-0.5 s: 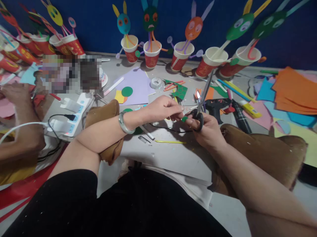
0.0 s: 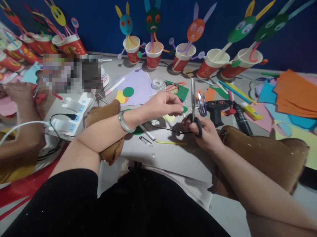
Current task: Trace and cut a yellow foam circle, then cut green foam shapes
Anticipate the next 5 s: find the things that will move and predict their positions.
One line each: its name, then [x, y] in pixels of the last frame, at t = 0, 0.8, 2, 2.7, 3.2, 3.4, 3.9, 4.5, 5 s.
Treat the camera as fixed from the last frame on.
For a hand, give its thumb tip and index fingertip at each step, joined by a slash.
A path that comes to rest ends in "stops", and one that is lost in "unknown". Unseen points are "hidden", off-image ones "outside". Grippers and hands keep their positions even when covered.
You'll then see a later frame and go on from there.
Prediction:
black-handled scissors: [193, 112] [187, 116] [192, 115] [191, 115] [191, 115] [191, 116] [201, 109] [208, 106] [193, 115]
small green foam circle: [185, 110] [181, 106] [159, 101] [159, 100] [159, 101] [160, 101] [180, 102] [191, 115] [188, 102]
left hand: [183, 109]/[180, 111] [179, 102]/[174, 104] [156, 99]/[154, 103] [157, 98]/[154, 102] [156, 99]/[154, 103] [157, 100]/[153, 101] [181, 101]/[176, 104] [200, 118]/[181, 118] [195, 102]/[182, 106]
right hand: [188, 123]/[188, 128] [183, 130]/[187, 133] [185, 126]/[186, 132] [186, 126]/[186, 132] [184, 126]/[185, 131] [186, 126]/[185, 132] [182, 120]/[189, 122] [185, 116]/[192, 120] [190, 129]/[182, 129]

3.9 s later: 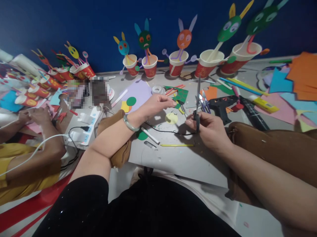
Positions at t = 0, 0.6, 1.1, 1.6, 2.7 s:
black-handled scissors: [197, 109] [203, 106] [190, 115] [188, 116] [187, 116]
small green foam circle: [178, 105] [188, 116] [183, 104] stops
left hand: [178, 103]/[174, 107] [196, 118]/[181, 119] [188, 103]/[179, 108] [192, 104]/[181, 110] [192, 105]/[180, 111]
right hand: [180, 121]/[190, 123] [182, 118]/[192, 121] [187, 129]/[184, 130] [183, 129]/[182, 131] [183, 130]/[181, 132]

